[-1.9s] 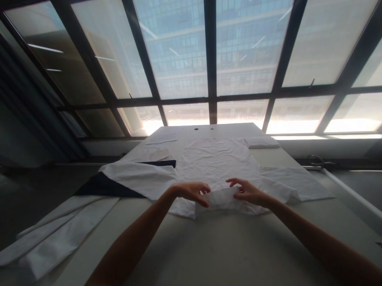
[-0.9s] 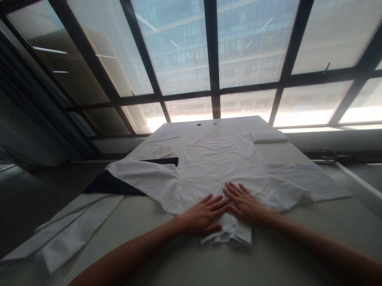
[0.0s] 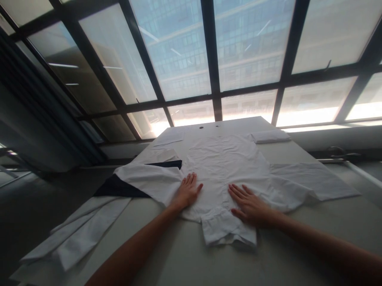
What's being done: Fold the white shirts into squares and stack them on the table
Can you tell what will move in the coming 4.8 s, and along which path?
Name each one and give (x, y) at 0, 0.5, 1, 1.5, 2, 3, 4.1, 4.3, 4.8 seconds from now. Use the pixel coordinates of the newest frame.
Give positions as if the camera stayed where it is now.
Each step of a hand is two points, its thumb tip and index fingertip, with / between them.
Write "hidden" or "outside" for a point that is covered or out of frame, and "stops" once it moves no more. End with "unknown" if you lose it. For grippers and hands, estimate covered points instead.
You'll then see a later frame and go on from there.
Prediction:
left hand: (202, 185)/(197, 175) (223, 186)/(220, 175) (228, 192)/(230, 181) (227, 192)/(232, 183) (227, 192)/(229, 180) (225, 191)/(227, 180) (199, 186)/(198, 177) (200, 186)/(200, 177) (229, 191)/(230, 178)
right hand: (232, 212)/(226, 190) (239, 185)/(234, 179) (231, 186)/(230, 175) (234, 173)/(238, 165) (251, 167)/(254, 159) (263, 178)/(264, 169) (249, 189)/(245, 177) (250, 188)/(246, 178) (229, 188)/(226, 176)

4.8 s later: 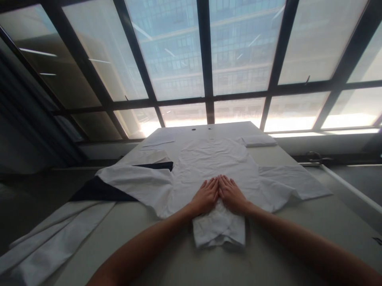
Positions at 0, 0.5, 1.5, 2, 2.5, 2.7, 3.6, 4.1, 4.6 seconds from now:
left hand: (220, 193)/(222, 181) (200, 194)/(200, 181) (216, 175)/(217, 167) stops
right hand: (220, 190)/(217, 178) (243, 186)/(244, 175) (218, 179)/(214, 168) (218, 180)/(215, 169) (217, 179)/(215, 169) (220, 176)/(219, 167) (241, 163)/(245, 157) (217, 171)/(214, 164) (234, 164)/(238, 158)

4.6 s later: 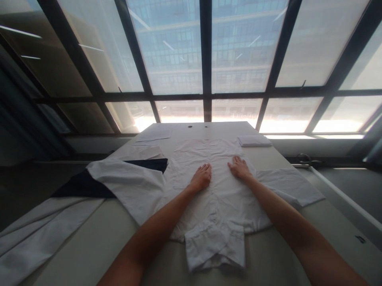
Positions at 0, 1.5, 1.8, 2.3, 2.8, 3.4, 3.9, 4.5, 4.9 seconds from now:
left hand: (210, 173)/(212, 166) (213, 175)/(212, 166) (201, 171)/(200, 164) (183, 167)/(179, 161) (209, 176)/(206, 167) (185, 169)/(181, 164) (211, 171)/(211, 165) stops
right hand: (229, 163)/(233, 157) (213, 168)/(213, 161) (213, 168)/(213, 161) (213, 168)/(214, 161) (213, 168)/(213, 161) (213, 168)/(213, 161) (213, 168)/(213, 161) (229, 164)/(230, 158) (238, 163)/(238, 157)

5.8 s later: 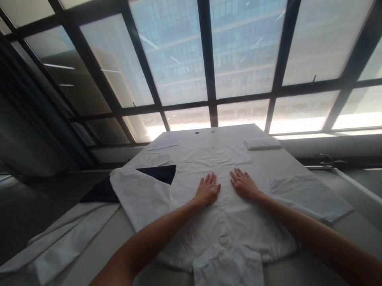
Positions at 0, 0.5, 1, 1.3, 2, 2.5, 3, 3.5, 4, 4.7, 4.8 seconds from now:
left hand: (220, 185)/(216, 175) (220, 177)/(220, 169) (219, 177)/(218, 169) (218, 177)/(218, 169) (219, 177)/(218, 169) (219, 177)/(218, 169) (219, 177)/(218, 169) (205, 167)/(205, 162) (205, 165)/(202, 160) (216, 173)/(215, 166) (218, 172)/(217, 165)
right hand: (232, 180)/(231, 172) (224, 177)/(221, 168) (225, 168)/(225, 162) (239, 161)/(241, 156) (222, 166)/(221, 160) (239, 157)/(243, 153) (221, 167)/(221, 160) (220, 166)/(221, 160) (221, 166)/(221, 160) (221, 170)/(221, 163) (221, 170)/(221, 163)

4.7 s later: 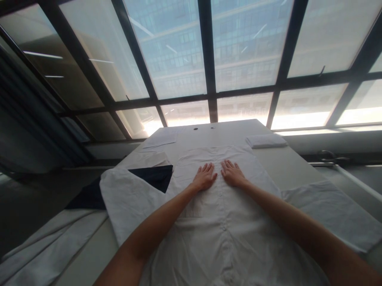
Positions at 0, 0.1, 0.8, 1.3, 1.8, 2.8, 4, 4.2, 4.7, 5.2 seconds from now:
left hand: (217, 174)/(215, 165) (218, 173)/(217, 164) (202, 156)/(201, 150) (197, 152)/(197, 147) (193, 151)/(191, 147) (188, 156)/(188, 152) (219, 163)/(216, 157) (218, 157)/(216, 152) (218, 154)/(217, 149) (216, 152)/(216, 148)
right hand: (222, 170)/(222, 162) (222, 170)/(222, 162) (222, 170)/(222, 162) (222, 171)/(222, 162) (222, 171)/(222, 162) (222, 171)/(222, 163) (232, 150)/(233, 144) (224, 155)/(224, 150) (233, 151)/(234, 146) (222, 157)/(224, 151)

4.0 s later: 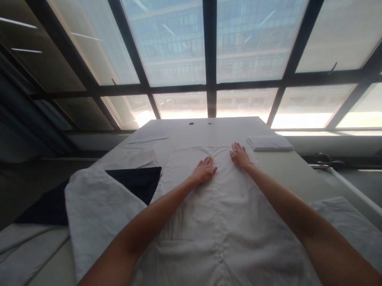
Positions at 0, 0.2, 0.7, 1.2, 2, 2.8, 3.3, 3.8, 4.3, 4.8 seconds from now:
left hand: (216, 167)/(213, 159) (215, 159)/(213, 153) (215, 156)/(214, 149) (214, 154)/(213, 149) (212, 170)/(207, 162) (208, 170)/(207, 164) (211, 174)/(212, 168) (192, 171)/(192, 164) (209, 184)/(206, 172) (214, 192)/(214, 180)
right hand: (231, 152)/(233, 145) (222, 157)/(222, 151) (232, 153)/(233, 147) (220, 159)/(222, 152) (226, 159)/(228, 156) (245, 172)/(248, 164) (250, 172)/(254, 164) stops

